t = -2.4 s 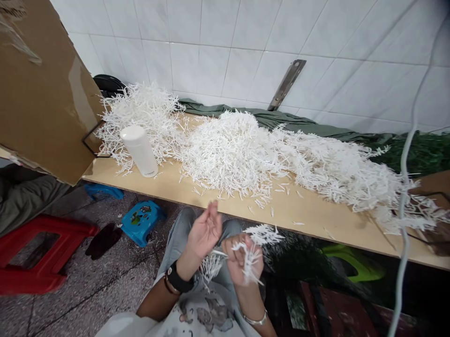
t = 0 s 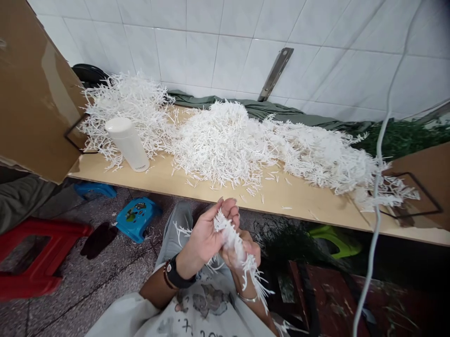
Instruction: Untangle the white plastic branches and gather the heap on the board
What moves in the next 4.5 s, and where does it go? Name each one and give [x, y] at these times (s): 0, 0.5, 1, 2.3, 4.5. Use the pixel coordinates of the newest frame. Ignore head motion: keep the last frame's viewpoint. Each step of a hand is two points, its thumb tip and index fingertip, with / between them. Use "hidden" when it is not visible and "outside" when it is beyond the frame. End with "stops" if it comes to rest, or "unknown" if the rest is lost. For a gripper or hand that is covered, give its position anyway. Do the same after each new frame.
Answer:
white plastic branch: [238, 248] [242, 244] [216, 224] [227, 247] [244, 246]
left hand: [221, 203]/[226, 200] [229, 199]/[221, 197] [223, 190]/[246, 200] [225, 201]/[244, 206] [214, 145]/[211, 153]

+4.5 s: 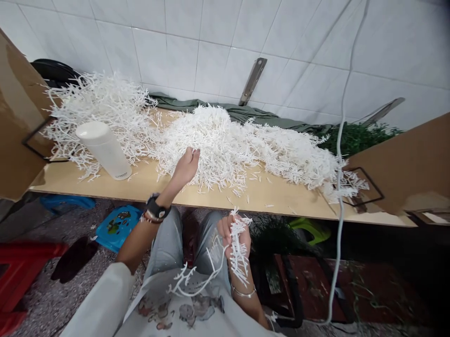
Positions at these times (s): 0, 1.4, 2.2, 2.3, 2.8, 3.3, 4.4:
white plastic branch: [233, 251] [232, 254] [228, 245] [229, 243] [221, 243] [235, 253] [234, 254]
left hand: [199, 150]/[196, 158] [221, 201]/[230, 206] [199, 147]/[194, 131] [213, 168]/[219, 164] [240, 220]/[249, 207] [224, 205]/[243, 206] [204, 152]/[205, 151]

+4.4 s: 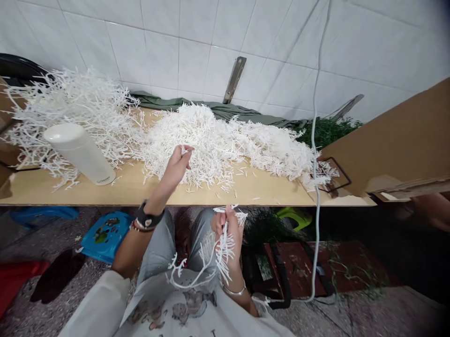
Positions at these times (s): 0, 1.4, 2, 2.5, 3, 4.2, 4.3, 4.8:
white plastic branch: [222, 248] [221, 249] [210, 234] [205, 232] [207, 213] [220, 268] [217, 269] [220, 239]
left hand: [190, 151]/[191, 150] [175, 176]/[178, 180] [183, 147]/[174, 129] [201, 179]/[203, 170] [215, 215]/[210, 209] [185, 221]/[171, 248] [167, 211]/[160, 243] [176, 150]/[178, 151]
right hand: [228, 205]/[223, 225] [227, 208]/[227, 230] [221, 202]/[215, 216] [242, 206]/[229, 198] [215, 210]/[212, 205] [231, 215]/[233, 236] [247, 213]/[245, 234] [242, 206]/[237, 213]

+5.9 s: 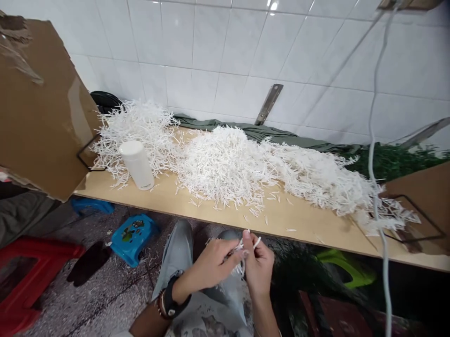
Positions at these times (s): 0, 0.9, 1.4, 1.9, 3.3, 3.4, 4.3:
white plastic branch: [241, 255] [224, 299] [234, 299] [243, 294] [243, 305] [242, 306] [240, 287]
left hand: [246, 254]/[239, 264] [215, 279]/[207, 295] [220, 278]/[209, 295] [197, 227]/[197, 257] [220, 271]/[202, 284] [220, 269]/[203, 282] [217, 221]/[207, 234]
right hand: [245, 233]/[247, 254] [231, 275]/[239, 309] [245, 276]/[243, 288] [254, 247]/[255, 274] [234, 270]/[246, 293] [235, 266]/[244, 289] [259, 236]/[244, 245]

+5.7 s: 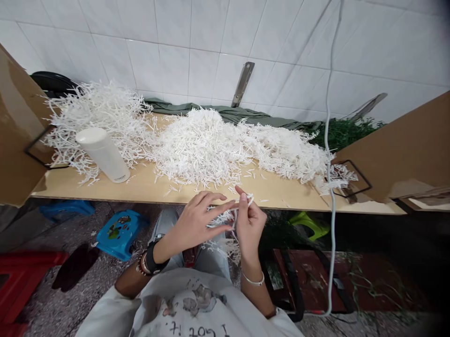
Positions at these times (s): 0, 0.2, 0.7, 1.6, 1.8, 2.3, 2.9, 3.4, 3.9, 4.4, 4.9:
white plastic branch: [226, 221] [227, 223] [215, 240] [214, 259] [220, 264] [223, 259] [223, 231] [214, 236] [214, 259] [226, 243] [228, 234]
left hand: [234, 232]/[235, 205] [224, 227]/[226, 209] [209, 216]/[207, 220] [196, 235]/[192, 247] [194, 243]/[192, 252] [173, 188]/[170, 208] [197, 165]/[200, 166] [219, 221]/[207, 229] [197, 225]/[191, 234] [190, 178]/[187, 187] [160, 141]/[158, 146]
right hand: [242, 197]/[235, 188] [233, 196]/[226, 190] [229, 207]/[218, 220] [206, 234]/[209, 244] [208, 241]/[212, 249] [222, 226]/[227, 243] [227, 212]/[227, 214] [215, 220]/[220, 232] [211, 232]/[220, 251] [234, 217]/[240, 233] [238, 205]/[239, 221]

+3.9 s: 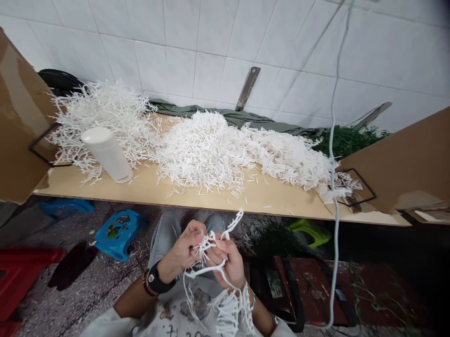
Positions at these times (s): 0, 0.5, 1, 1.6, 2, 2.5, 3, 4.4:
white plastic branch: [218, 267] [231, 251] [233, 241] [230, 238] [220, 243] [227, 265] [236, 249] [262, 264]
left hand: [202, 231]/[194, 239] [195, 181]/[191, 191] [164, 142]/[162, 148] [223, 231]/[226, 229] [213, 218]/[203, 236] [179, 215]/[177, 239] [183, 159]/[174, 162] [250, 287]/[251, 254]
right hand: [216, 239]/[224, 258] [240, 224]/[245, 241] [244, 212]/[243, 228] [232, 213]/[235, 237] [215, 231]/[211, 226] [250, 221]/[249, 239] [257, 205]/[249, 205] [303, 219]/[298, 216]

